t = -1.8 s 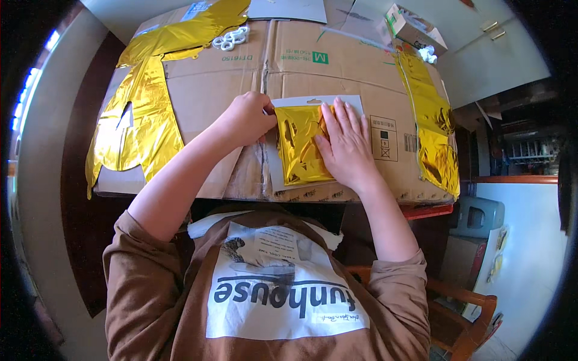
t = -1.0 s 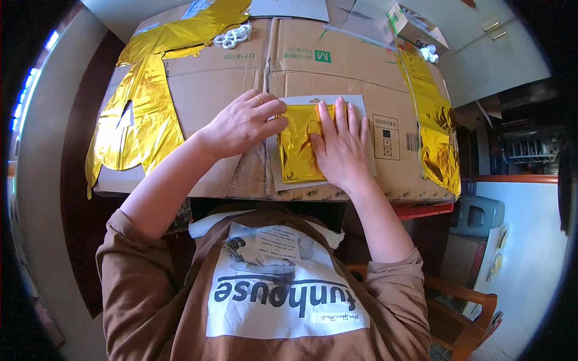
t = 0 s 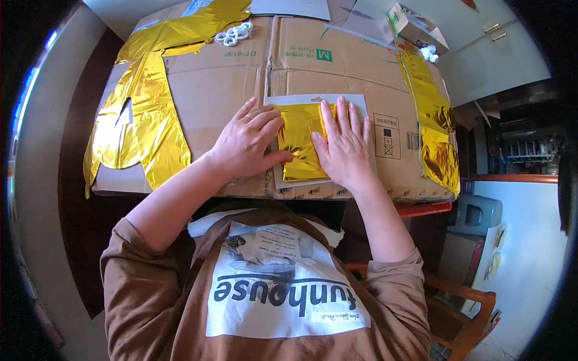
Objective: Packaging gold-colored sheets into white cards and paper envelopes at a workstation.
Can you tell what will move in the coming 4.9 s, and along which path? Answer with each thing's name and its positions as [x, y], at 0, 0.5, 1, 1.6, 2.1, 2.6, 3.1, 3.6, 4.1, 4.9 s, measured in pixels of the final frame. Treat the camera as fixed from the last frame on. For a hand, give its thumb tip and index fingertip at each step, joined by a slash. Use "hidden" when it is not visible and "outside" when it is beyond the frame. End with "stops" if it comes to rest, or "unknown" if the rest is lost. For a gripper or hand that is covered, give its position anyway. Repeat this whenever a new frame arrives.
left hand: [286, 156]/[283, 118] [280, 167]/[280, 119] [280, 171]/[278, 118] [323, 170]/[314, 113] [320, 171]/[312, 111] unknown
right hand: [316, 135]/[330, 101] [363, 124]/[375, 93] [319, 143]/[332, 107] [367, 133]/[370, 115] [355, 148]/[359, 150] [353, 147]/[359, 149] [359, 153]/[366, 145] [346, 177]/[353, 162] [340, 162]/[354, 132] [328, 139]/[347, 107]

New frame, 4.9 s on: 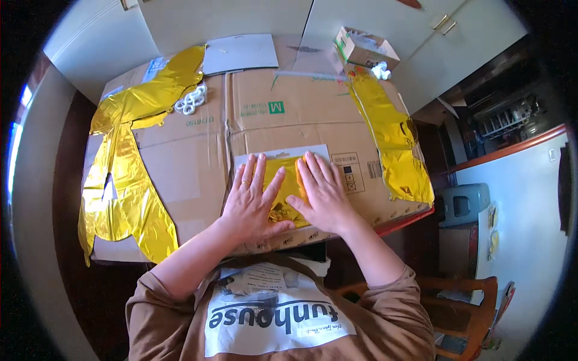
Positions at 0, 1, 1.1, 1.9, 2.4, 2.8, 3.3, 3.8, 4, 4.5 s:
folded gold foil balloon: [285, 191] [285, 191] [285, 191] [285, 191] [285, 191] [301, 219] [308, 220] [304, 233] [304, 232] [324, 206]
white backing card: [284, 189] [284, 189] [284, 189] [284, 189] [284, 189] [304, 213] [311, 219] [307, 236] [308, 237] [322, 212]
clear plastic bag: [310, 60] [313, 64] [296, 68] [306, 109] [307, 111] [313, 121] [311, 139] [310, 151] [307, 141] [305, 149]
left hand: [292, 224]/[281, 169] [258, 132]/[255, 105] [283, 97]/[281, 68] [287, 125]/[288, 106] [284, 118]/[278, 115] [280, 127]/[283, 119] [279, 151]/[280, 147] [284, 164]/[283, 160] [281, 160]/[282, 156] [279, 172]/[281, 168]
right hand: [293, 190]/[306, 155] [333, 55]/[335, 59] [327, 65]/[328, 71] [300, 140]/[306, 121] [297, 175]/[302, 155] [307, 213]/[307, 184] [317, 247]/[306, 233] [331, 251]/[316, 244] [331, 252]/[315, 244] [338, 229]/[326, 216]

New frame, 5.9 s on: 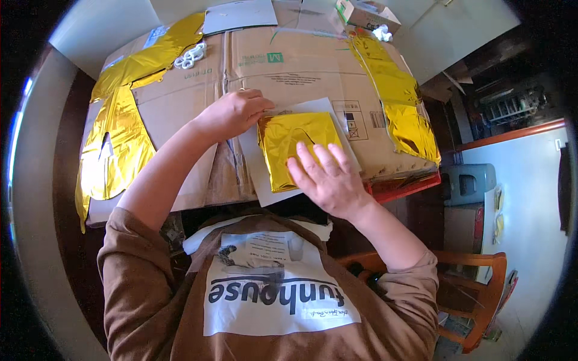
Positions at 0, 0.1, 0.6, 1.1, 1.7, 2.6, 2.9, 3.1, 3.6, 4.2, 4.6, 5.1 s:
folded gold foil balloon: [300, 149] [301, 149] [315, 142] [312, 145] [320, 145] [323, 162] [323, 162] [325, 170] [321, 170] [311, 166] [285, 186] [283, 191]
white backing card: [298, 151] [298, 151] [305, 152] [302, 152] [311, 148] [318, 164] [320, 170] [319, 173] [319, 171] [307, 167] [284, 185] [281, 189]
clear plastic bag: [298, 95] [298, 94] [299, 93] [297, 95] [306, 97] [290, 106] [293, 113] [290, 115] [281, 114] [273, 114] [237, 131] [236, 133]
left hand: [258, 114]/[270, 106] [259, 113]/[269, 106] [262, 102]/[271, 98] [259, 107]/[269, 102] [260, 102]/[270, 98] [259, 143]/[273, 133] [259, 152]/[276, 141] [262, 152]/[279, 138] [263, 151]/[283, 137] [254, 160]/[268, 150] [277, 148]/[275, 129] [268, 141]/[264, 138]
right hand: [306, 176]/[295, 159] [303, 180]/[294, 161] [316, 172]/[312, 150] [305, 178]/[301, 159] [311, 167]/[313, 151] [334, 195]/[356, 171] [356, 200]/[358, 186] [338, 194]/[336, 184] [327, 197]/[328, 186] [320, 189]/[316, 179] [297, 210]/[294, 198] [291, 214]/[289, 205]

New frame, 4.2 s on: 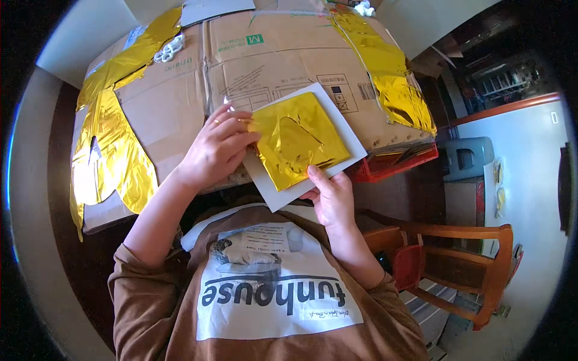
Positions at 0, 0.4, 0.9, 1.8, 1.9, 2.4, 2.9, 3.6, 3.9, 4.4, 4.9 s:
folded gold foil balloon: [299, 140] [275, 164] [273, 170] [265, 155] [259, 158] [235, 183] [252, 185] [260, 148] [259, 142] [261, 140] [260, 137]
white backing card: [297, 144] [276, 167] [273, 171] [267, 159] [262, 160] [247, 188] [254, 204] [257, 156] [256, 151] [257, 148] [258, 141]
clear plastic bag: [256, 93] [222, 114] [221, 118] [253, 130] [250, 134] [249, 185] [262, 206] [261, 161] [260, 155] [260, 152] [263, 145]
left hand: [241, 142]/[254, 130] [263, 128]/[260, 109] [255, 122]/[251, 120] [212, 128]/[197, 108] [180, 126]/[168, 115] [211, 195]/[210, 170] [218, 259]/[208, 205] [232, 210]/[197, 167] [229, 209]/[202, 166] [229, 201]/[205, 162] [237, 197]/[223, 138]
right hand: [312, 166]/[308, 156] [291, 191]/[287, 179] [286, 195]/[283, 187] [280, 187]/[275, 179] [274, 194]/[272, 181] [305, 213]/[296, 199] [310, 250]/[325, 187] [302, 196]/[315, 166] [302, 192]/[312, 161] [306, 187]/[311, 156] [312, 181]/[312, 151]

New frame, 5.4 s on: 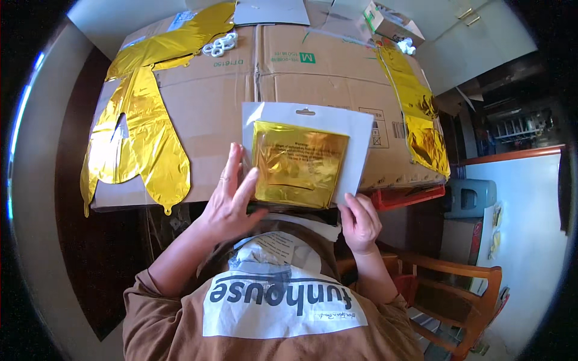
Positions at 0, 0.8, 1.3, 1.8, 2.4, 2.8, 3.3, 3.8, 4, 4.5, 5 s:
folded gold foil balloon: [298, 166] [296, 153] [296, 140] stops
white backing card: [304, 158] [298, 150] [298, 138] stops
clear plastic bag: [304, 161] [298, 154] [299, 146] [299, 146] [299, 146] [296, 142] [297, 144] [302, 144] stops
thin white straw: hidden hidden hidden hidden [336, 104] [315, 204] [333, 158] [331, 148] [333, 151] hidden hidden
left hand: [264, 209]/[250, 156] [290, 193]/[297, 159] [297, 183]/[294, 150] [295, 186]/[293, 165] [290, 182]/[288, 176] [285, 172]/[287, 167] [286, 175]/[286, 168] [286, 180]/[286, 172] [286, 182]/[289, 172] [285, 186]/[290, 159] [289, 186]/[291, 155]
right hand: [341, 204]/[346, 193] [335, 199]/[340, 179] [305, 69]/[303, 63] [243, 36]/[254, 35] [350, 84]/[349, 77] [325, 227]/[324, 223] [335, 181]/[340, 164] [334, 177]/[336, 164] [339, 189]/[338, 173] [337, 161]/[337, 145] [305, 100]/[313, 103]

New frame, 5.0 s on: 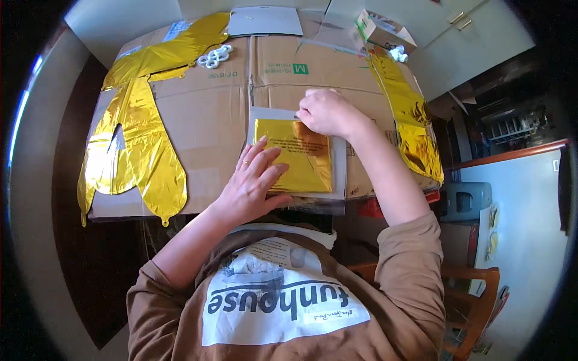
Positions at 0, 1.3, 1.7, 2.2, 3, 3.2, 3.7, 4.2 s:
thin adhesive liner strip: hidden [329, 199] [318, 223] [324, 199] hidden hidden hidden hidden
left hand: [284, 196]/[286, 166] [311, 187]/[322, 180] [310, 191]/[322, 182] [311, 215]/[313, 210] [166, 240]/[167, 240] [147, 243]/[147, 244] [131, 226]/[126, 224] [165, 248]/[149, 247]
right hand: [299, 111]/[307, 113] [345, 199]/[351, 194] [332, 243]/[344, 238] [333, 197]/[341, 195] [331, 195]/[338, 195] [331, 195]/[338, 194] [332, 192]/[340, 193] [340, 214]/[347, 182]

